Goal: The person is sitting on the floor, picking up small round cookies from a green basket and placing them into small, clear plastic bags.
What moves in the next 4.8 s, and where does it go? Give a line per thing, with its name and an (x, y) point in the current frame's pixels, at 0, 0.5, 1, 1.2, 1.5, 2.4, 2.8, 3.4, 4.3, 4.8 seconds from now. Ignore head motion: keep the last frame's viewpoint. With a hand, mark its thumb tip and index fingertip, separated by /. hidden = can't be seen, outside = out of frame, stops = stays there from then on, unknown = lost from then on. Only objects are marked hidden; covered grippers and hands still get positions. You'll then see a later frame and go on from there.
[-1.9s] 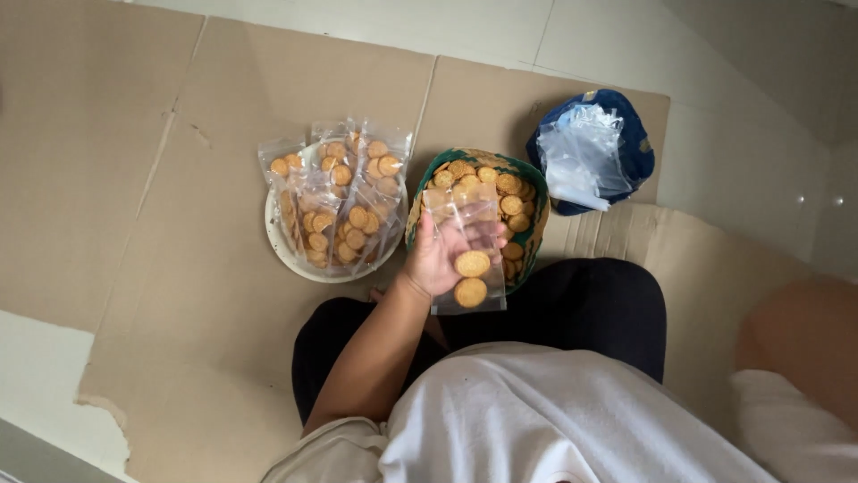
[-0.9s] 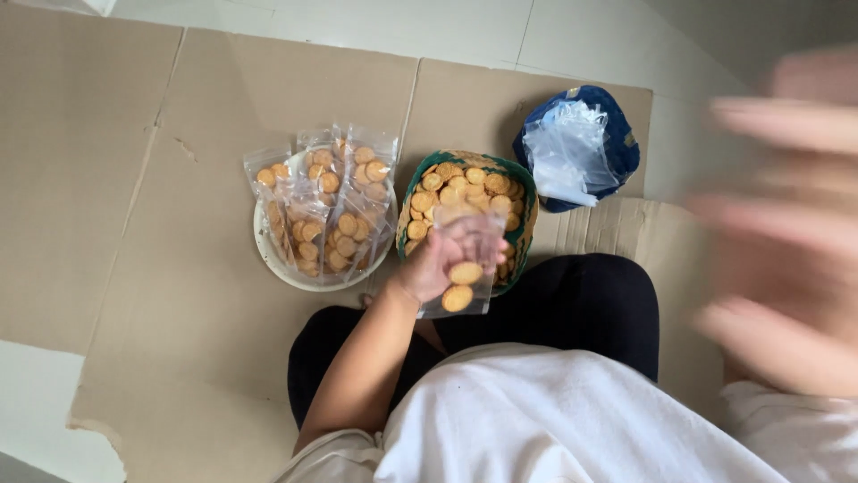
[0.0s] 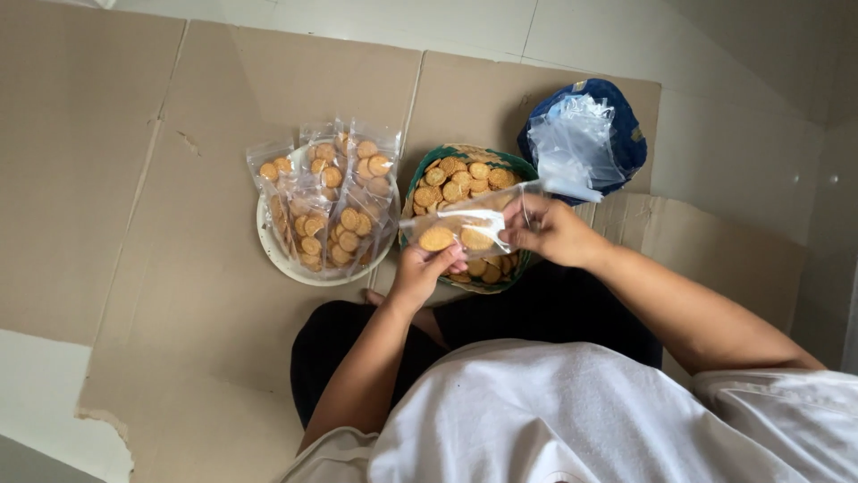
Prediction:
clear plastic bag with cookies: (472, 225) (482, 230) (482, 239) (483, 244) (479, 242) (487, 266) (481, 260) (479, 254) (475, 243) (470, 234)
left hand: (459, 248)/(460, 255) (455, 236)/(456, 255) (455, 237)/(451, 246) (453, 236)/(450, 235) (451, 231)/(446, 227) (469, 247)/(478, 242) (473, 263)/(462, 234) (470, 256)/(460, 230) (453, 247)/(444, 225) (446, 251)/(438, 230)
right hand: (504, 247)/(508, 235) (504, 235)/(503, 235) (512, 240)/(498, 243) (503, 254)/(495, 251) (506, 251)/(498, 243) (511, 284)/(498, 280) (505, 270)/(489, 266) (504, 267)/(502, 280) (509, 263)/(513, 267) (505, 235)/(499, 232)

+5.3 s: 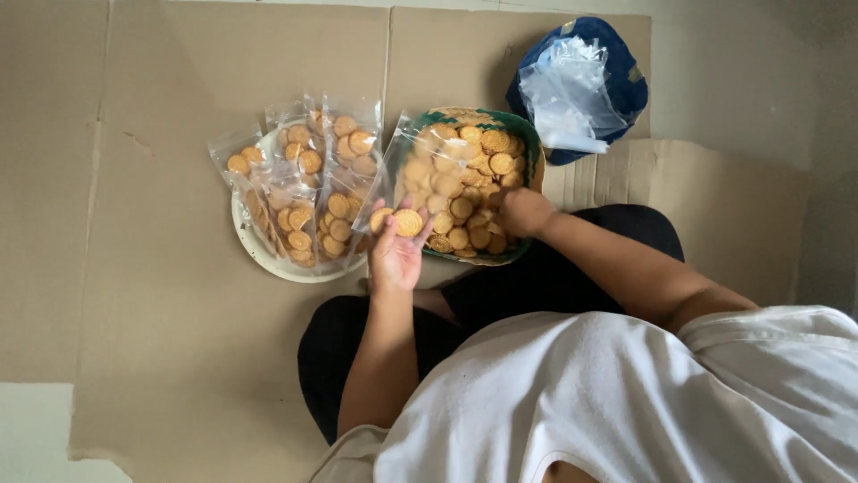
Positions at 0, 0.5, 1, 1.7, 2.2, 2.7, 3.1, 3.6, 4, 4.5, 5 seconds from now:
clear plastic bag with cookies: (413, 181) (418, 180) (434, 183) (449, 194) (455, 197) (461, 197) (462, 202) (464, 205) (463, 205) (469, 209) (472, 206)
small round cookie: hidden hidden (493, 159) (487, 180) (461, 212) (466, 213) (456, 208) (460, 207) (456, 207) (461, 211) (467, 207)
left hand: (387, 217)/(378, 199) (392, 217)/(382, 199) (405, 217)/(395, 198) (421, 219)/(412, 197) (433, 219)/(424, 198) (443, 216)/(431, 197) (447, 216)/(436, 196) (458, 224)/(444, 207) (461, 226)/(444, 211) (471, 232)/(456, 213) (467, 226)/(456, 213)
right hand: (495, 222)/(490, 209) (478, 242)/(481, 222) (501, 165)/(504, 151) (498, 167)/(492, 160) (486, 218)/(477, 194) (482, 224)/(485, 206) (492, 221)/(479, 213) (497, 223)/(475, 214) (500, 222)/(481, 212) (500, 216)/(479, 205) (483, 211)/(482, 205)

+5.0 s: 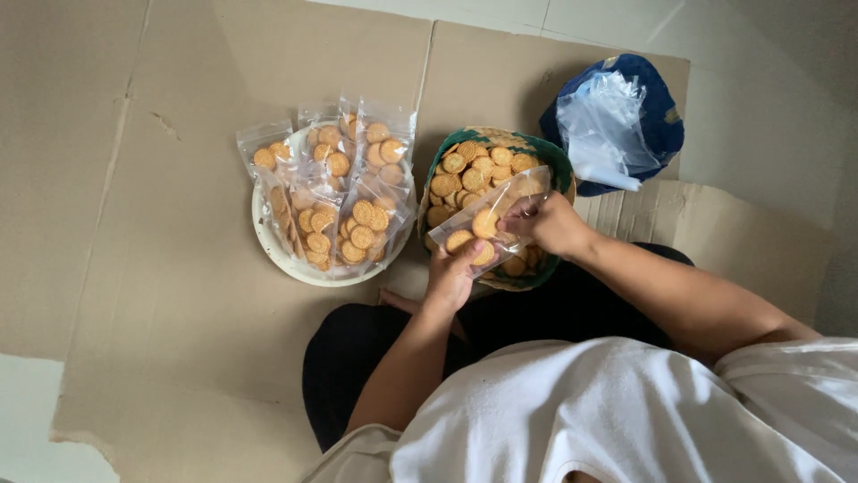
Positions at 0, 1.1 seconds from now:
clear plastic bag with cookies: (491, 223) (471, 212)
small round cookie: (485, 223) (449, 221)
left hand: (484, 242)/(473, 228) (455, 227)/(452, 223)
right hand: (502, 229)/(501, 223) (495, 211)/(489, 204)

